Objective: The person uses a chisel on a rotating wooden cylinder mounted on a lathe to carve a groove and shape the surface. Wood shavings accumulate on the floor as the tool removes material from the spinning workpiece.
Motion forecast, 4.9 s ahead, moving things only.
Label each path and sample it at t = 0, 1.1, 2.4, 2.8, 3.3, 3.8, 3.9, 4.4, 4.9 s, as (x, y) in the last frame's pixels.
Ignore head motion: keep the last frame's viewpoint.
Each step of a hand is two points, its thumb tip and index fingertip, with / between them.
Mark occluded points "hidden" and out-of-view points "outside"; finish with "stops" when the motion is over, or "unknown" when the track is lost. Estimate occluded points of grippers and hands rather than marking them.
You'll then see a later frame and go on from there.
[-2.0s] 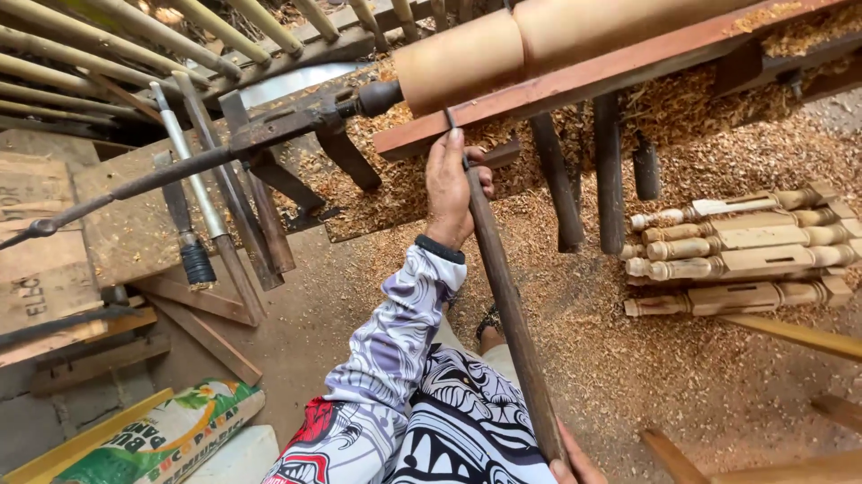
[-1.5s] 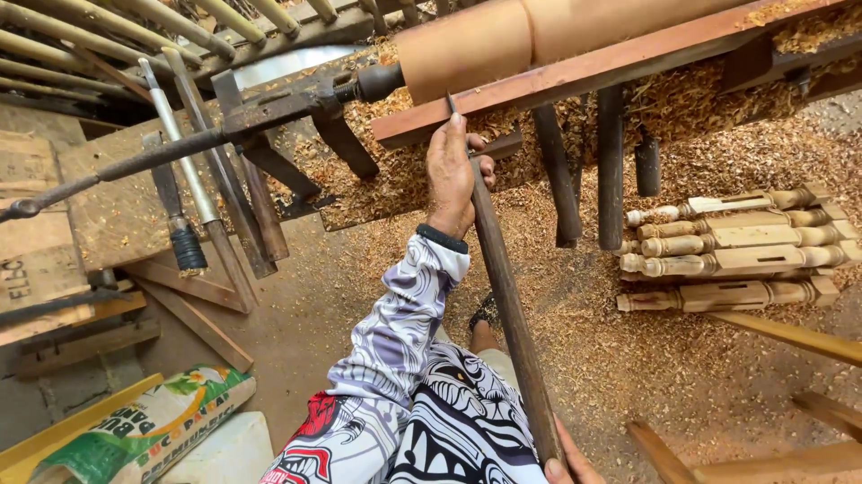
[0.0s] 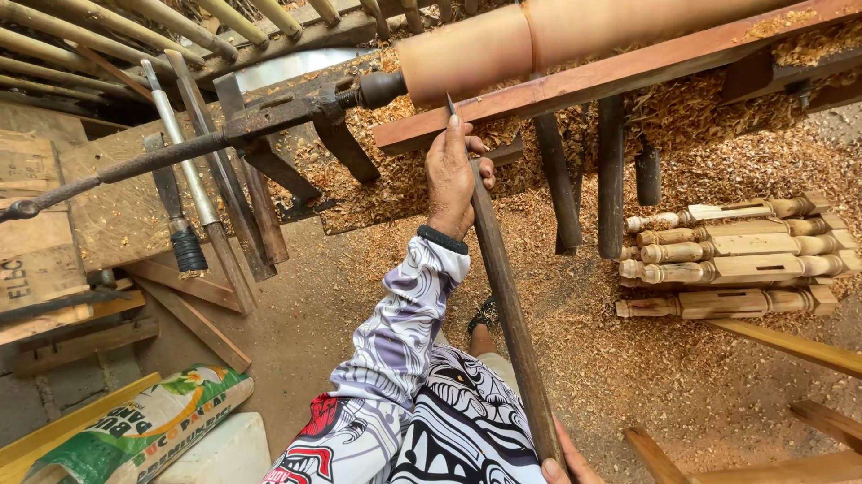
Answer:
left hand: (450, 120)/(473, 128) (459, 115)/(477, 135) (448, 122)/(475, 130) (451, 120)/(476, 132) (467, 112)/(487, 134) (461, 119)/(481, 133) (454, 126)/(476, 131) (447, 123)/(472, 125) (447, 121)/(473, 128)

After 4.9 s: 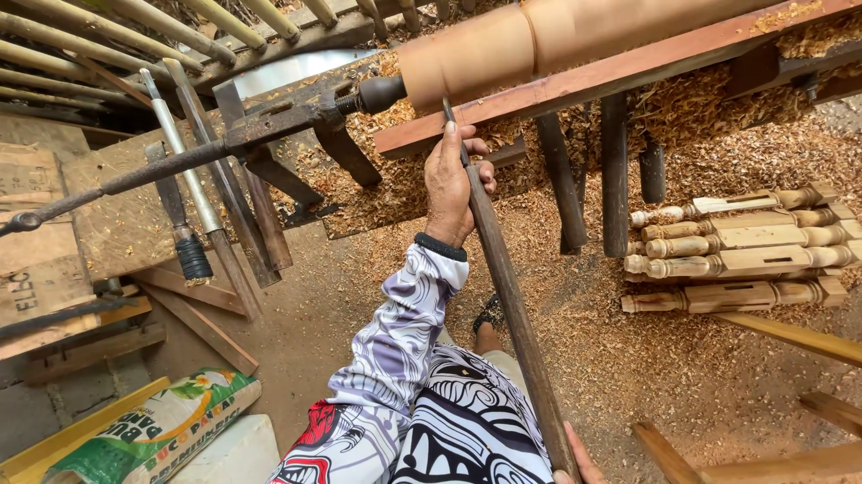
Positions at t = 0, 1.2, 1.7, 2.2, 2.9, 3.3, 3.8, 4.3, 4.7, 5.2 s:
pointed chisel with long brown wooden handle: (506, 289) (505, 285) (509, 287) (509, 286) (512, 284) (508, 282) (522, 298) (510, 295) stops
left hand: (447, 126)/(473, 131) (447, 121)/(474, 133) (467, 115)/(487, 134) (471, 116)/(489, 134) (445, 117)/(470, 126) (447, 117)/(471, 128) (470, 139)/(491, 140) (445, 136)/(468, 132) (444, 132)/(470, 133) (444, 127)/(471, 133)

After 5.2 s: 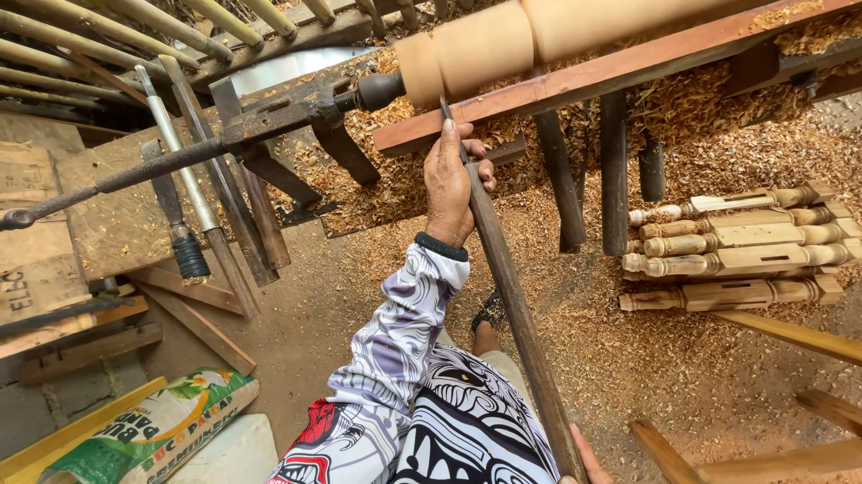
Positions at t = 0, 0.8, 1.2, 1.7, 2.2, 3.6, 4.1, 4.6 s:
left hand: (445, 124)/(472, 130) (445, 123)/(473, 128) (445, 124)/(473, 131) (446, 122)/(472, 132) (446, 121)/(473, 133) (462, 119)/(481, 132) (467, 115)/(485, 130) (460, 120)/(480, 129)

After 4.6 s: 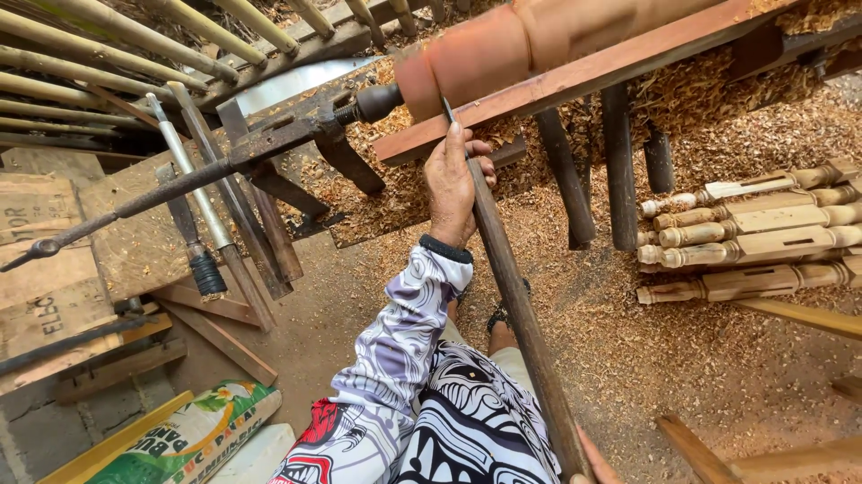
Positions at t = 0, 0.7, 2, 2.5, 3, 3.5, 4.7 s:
pointed chisel with long brown wooden handle: (515, 292) (519, 287) (556, 256) (565, 179) (561, 228) stops
gouge with long dark wooden handle: (230, 191) (230, 191) (230, 191) (230, 191) (276, 183) (244, 212) (526, 283)
left hand: (453, 129)/(474, 137) (441, 127)/(466, 138) (464, 287)/(461, 278) (377, 270)/(382, 271) (279, 205)/(262, 206) (264, 219)/(260, 225) (492, 154)/(520, 165)
right hand: (572, 469)/(574, 421) (592, 466)/(593, 420) (579, 357)/(576, 368) (545, 257)/(560, 224) (523, 281)/(543, 264) (465, 283)/(477, 263) (534, 401)/(543, 369)

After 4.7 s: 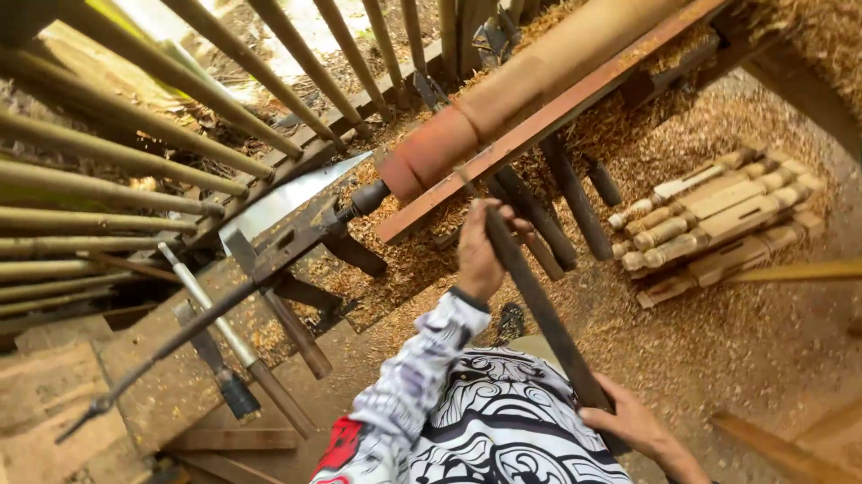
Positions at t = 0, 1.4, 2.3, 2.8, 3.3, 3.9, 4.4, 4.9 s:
left hand: (471, 208)/(495, 209) (491, 179)/(523, 185) (491, 176)/(524, 188) (492, 170)/(524, 185) (487, 179)/(514, 186) (486, 178)/(519, 189) (486, 176)/(521, 189) (485, 182)/(513, 189)
right hand: (582, 414)/(576, 380) (579, 429)/(579, 416) (572, 421)/(575, 420) (573, 417)/(572, 420) (575, 429)/(578, 424) (572, 425)/(574, 420) (568, 422)/(572, 409) (574, 434)/(575, 412)

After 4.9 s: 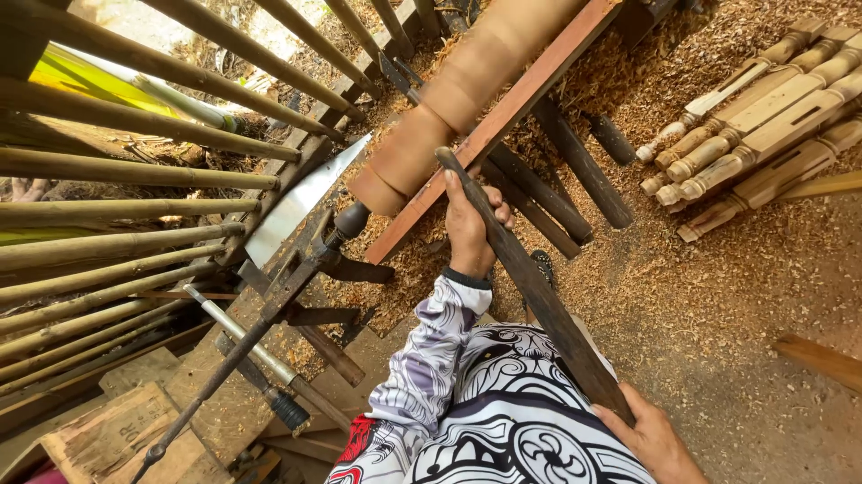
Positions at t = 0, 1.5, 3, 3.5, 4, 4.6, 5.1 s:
right hand: (596, 402)/(599, 378) (586, 394)/(594, 383) (586, 395)/(597, 383) (596, 408)/(601, 392) (594, 406)/(602, 396) (587, 400)/(595, 387) (597, 411)/(601, 394)

